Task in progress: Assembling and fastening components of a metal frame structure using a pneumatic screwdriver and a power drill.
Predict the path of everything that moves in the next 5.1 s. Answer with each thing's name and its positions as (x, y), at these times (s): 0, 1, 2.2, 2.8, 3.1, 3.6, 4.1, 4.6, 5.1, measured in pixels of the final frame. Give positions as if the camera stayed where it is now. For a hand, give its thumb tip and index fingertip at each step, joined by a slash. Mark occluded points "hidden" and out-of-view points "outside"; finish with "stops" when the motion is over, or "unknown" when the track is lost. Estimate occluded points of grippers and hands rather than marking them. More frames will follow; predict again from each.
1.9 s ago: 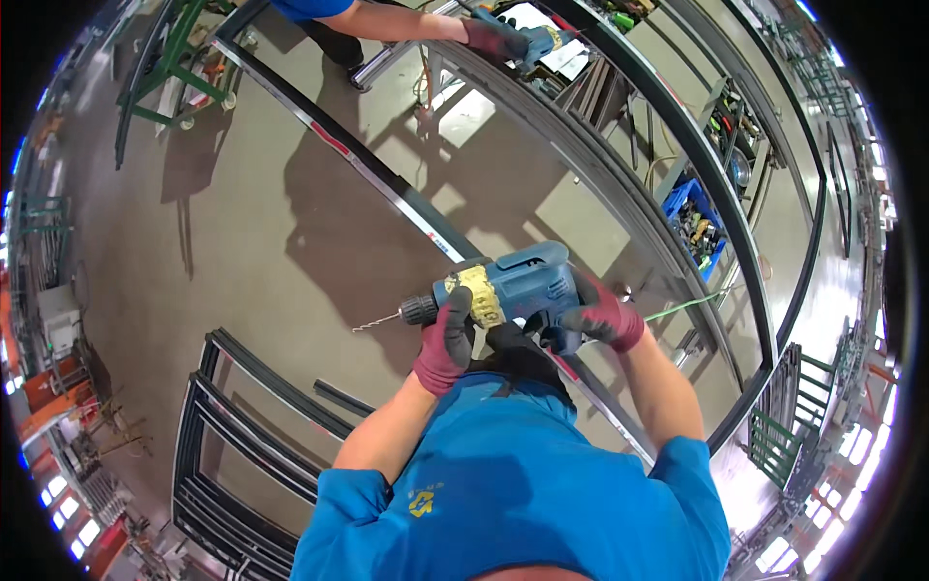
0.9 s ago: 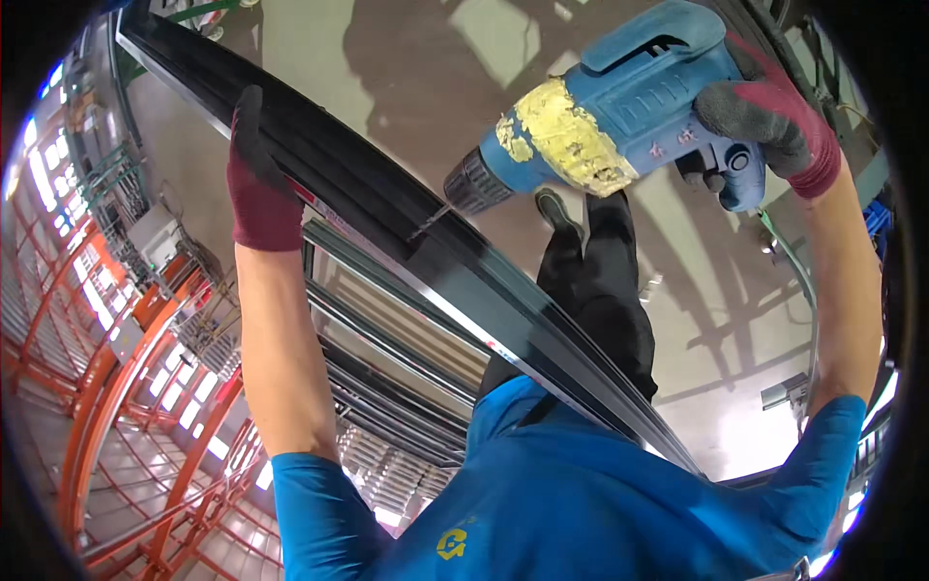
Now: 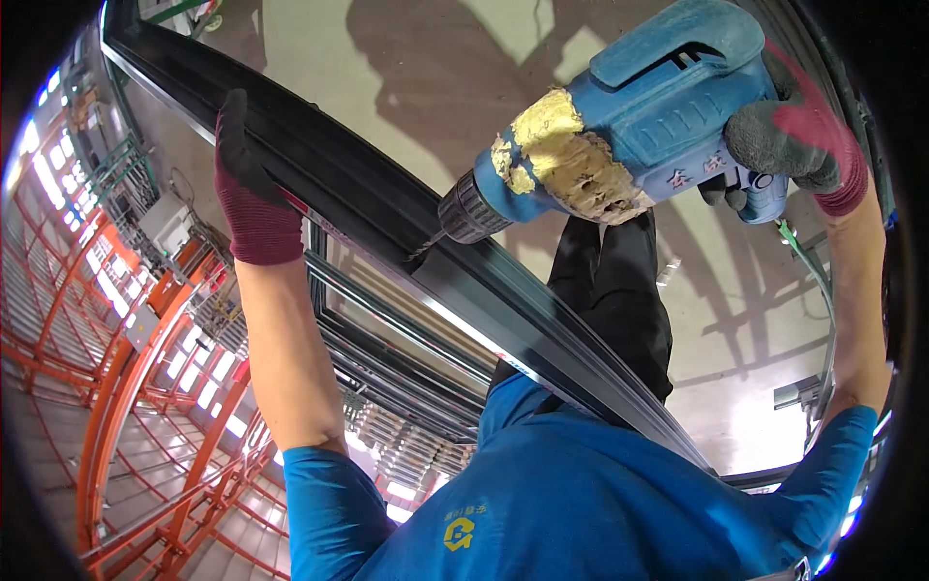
blue power drill with yellow tape: (631, 131) (629, 133) (600, 133) (650, 113) (624, 110) (605, 103) (602, 98) (601, 100) (596, 103)
right hand: (775, 166)/(718, 86) (762, 170)/(710, 100) (713, 151)/(671, 137) (668, 134)/(634, 132) (673, 127)/(636, 117) (683, 111)/(641, 86) (699, 112)/(651, 66) (702, 114)/(652, 51) (698, 107)/(645, 37)

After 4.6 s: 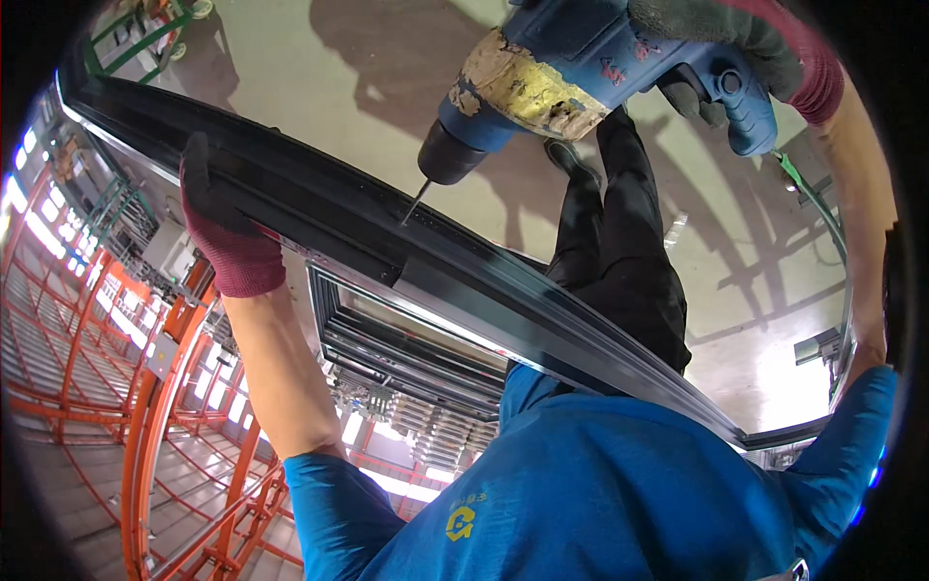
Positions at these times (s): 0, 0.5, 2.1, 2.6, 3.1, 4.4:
blue power drill with yellow tape: (573, 65) (566, 70) (556, 72) (639, 38) hidden hidden
left hand: (200, 155)/(221, 128) (198, 151)/(221, 134) (203, 146)/(220, 135) (202, 141)/(214, 117) (205, 118)/(236, 81) (569, 335)/(557, 329)
right hand: (688, 67)/(621, 4) (680, 60)/outside (608, 43)/(590, 21) (724, 54)/(686, 36) unknown

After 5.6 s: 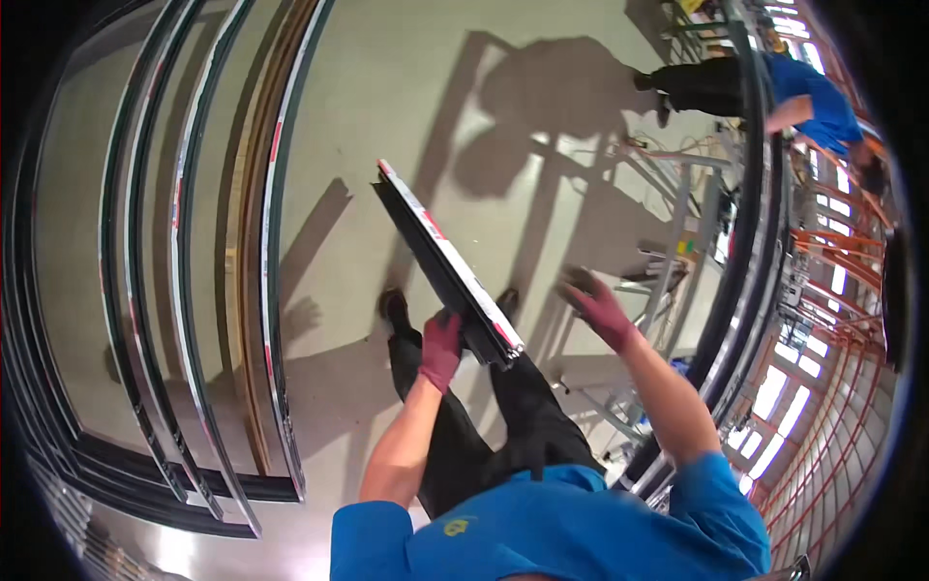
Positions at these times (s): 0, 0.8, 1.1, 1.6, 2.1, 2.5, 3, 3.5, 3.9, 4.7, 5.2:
short black aluminium profile bar: (446, 266) (709, 378) (757, 354) (753, 293) (801, 233) (796, 237) (817, 223) (813, 219) (783, 259) (749, 259) (709, 173)
left hand: (461, 317)/(462, 315) (693, 204)/(688, 186) (692, 96)/(683, 105) (745, 164)/(731, 133) (757, 82)/(746, 76) (758, 118)/(757, 112) (770, 199)/(775, 183) (799, 131)/(800, 124) (754, 112)/(760, 103) (757, 191)/(772, 206) (727, 106)/(750, 104)
right hand: (577, 292)/(579, 282) (663, 450)/(671, 389) (676, 436)/(688, 379) (699, 373)/(731, 335) (717, 326)/(734, 305) (716, 327)/(733, 316) (738, 313)/(753, 307) (732, 307)/(743, 305) (715, 302)/(733, 302) (770, 271)/(773, 268) (766, 382)/(768, 373)

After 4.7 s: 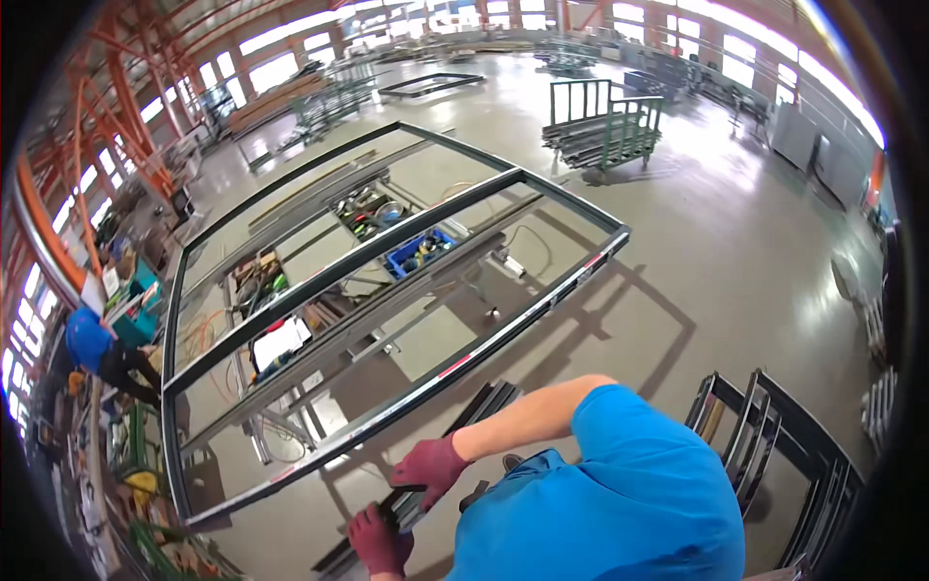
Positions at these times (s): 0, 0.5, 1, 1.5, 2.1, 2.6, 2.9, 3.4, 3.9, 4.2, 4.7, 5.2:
short black aluminium profile bar: (418, 487) (393, 524) (370, 512) (379, 533) (352, 546) (355, 546) (327, 529) (262, 475) (250, 449) (273, 427) (289, 387) (280, 390)
left hand: (397, 530)/(377, 511) (397, 578)/(364, 572) (422, 568)/(396, 565) outside/(409, 579) outside outside (382, 580)/(359, 576) (301, 549)/(290, 544) (243, 493)/(236, 475) (253, 429)/(255, 405) (303, 453)/(302, 441) (291, 451)/(296, 448)
right hand: (431, 500)/(407, 481) (448, 394)/(432, 384) (344, 454)/(327, 432) (315, 431)/(320, 439) (302, 481)/(287, 473) (312, 511)/(293, 506) (324, 521)/(299, 526) (255, 404)/(248, 393) (279, 395)/(276, 370) (299, 454)/(301, 422) (295, 423)/(306, 406) (283, 419)/(305, 405)

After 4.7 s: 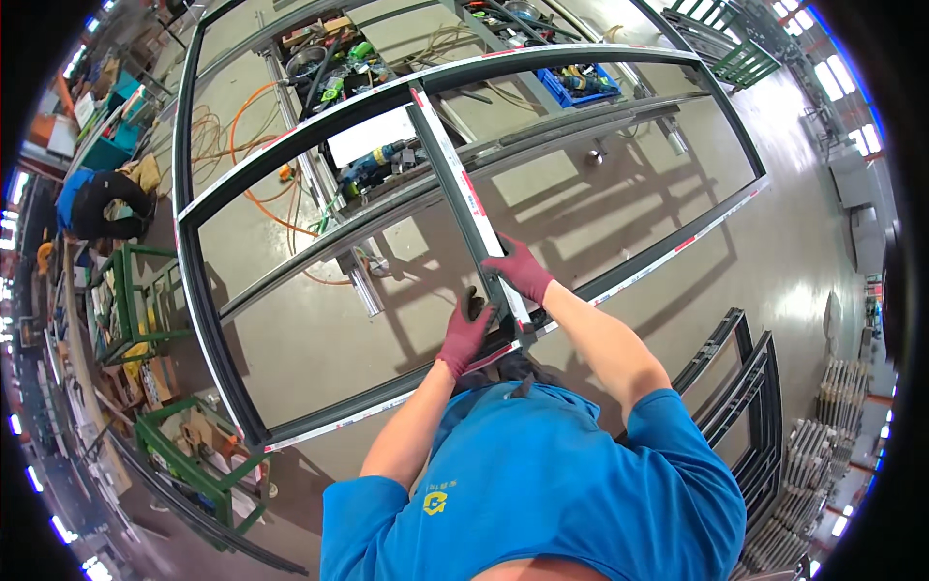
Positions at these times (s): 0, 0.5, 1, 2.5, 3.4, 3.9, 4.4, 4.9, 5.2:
short black aluminium profile bar: (467, 203) (450, 206) (454, 216) (477, 183) stops
left hand: (490, 308)/(472, 286) (478, 308)/(474, 299) (489, 300)/(485, 301) (655, 273)/(648, 251) (754, 173)/(741, 154) (735, 153)/(727, 154) (735, 164)/(735, 169) (726, 100)/(725, 102) (689, 70)/(687, 73)
right hand: (484, 263)/(487, 234) (463, 256)/(478, 231) (572, 274)/(584, 253) (706, 323)/(704, 313) (740, 356)/(735, 358) (790, 214)/(789, 217) (739, 117)/(736, 119) (671, 8)/(663, 7) (659, 1)/outside

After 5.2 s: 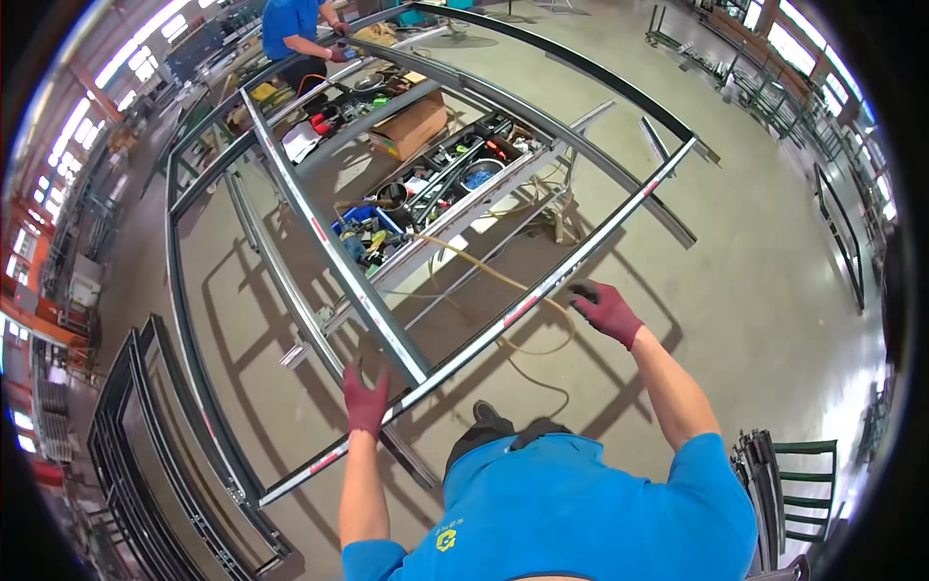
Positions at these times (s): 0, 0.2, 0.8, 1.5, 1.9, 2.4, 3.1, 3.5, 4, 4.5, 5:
silver and black pneumatic screwdriver: hidden (395, 241) (395, 241) (395, 241) (395, 241) (395, 241) (400, 256) (426, 223) (353, 475) outside (234, 548)
small bunch of blue screws: hidden hidden hidden (487, 181) (476, 170) (425, 249) (442, 374) (445, 487) outside outside (206, 561)
left hand: (385, 375)/(362, 359) (387, 319)/(348, 319) (377, 345)/(335, 346) (377, 340)/(333, 340) (378, 332)/(339, 328) (421, 251)/(421, 251) (450, 359)/(452, 363) (445, 475)/(455, 464) outside outside (201, 551)/(212, 552)
right hand: (575, 302)/(571, 289) (541, 245)/(538, 235) (484, 184)/(482, 181) (487, 182)/(492, 182) (474, 172)/(478, 175) (431, 249)/(432, 260) (406, 258)/(405, 256) (425, 241)/(427, 234) (374, 499)/(361, 477) outside/(312, 575) (232, 556)/(238, 541)

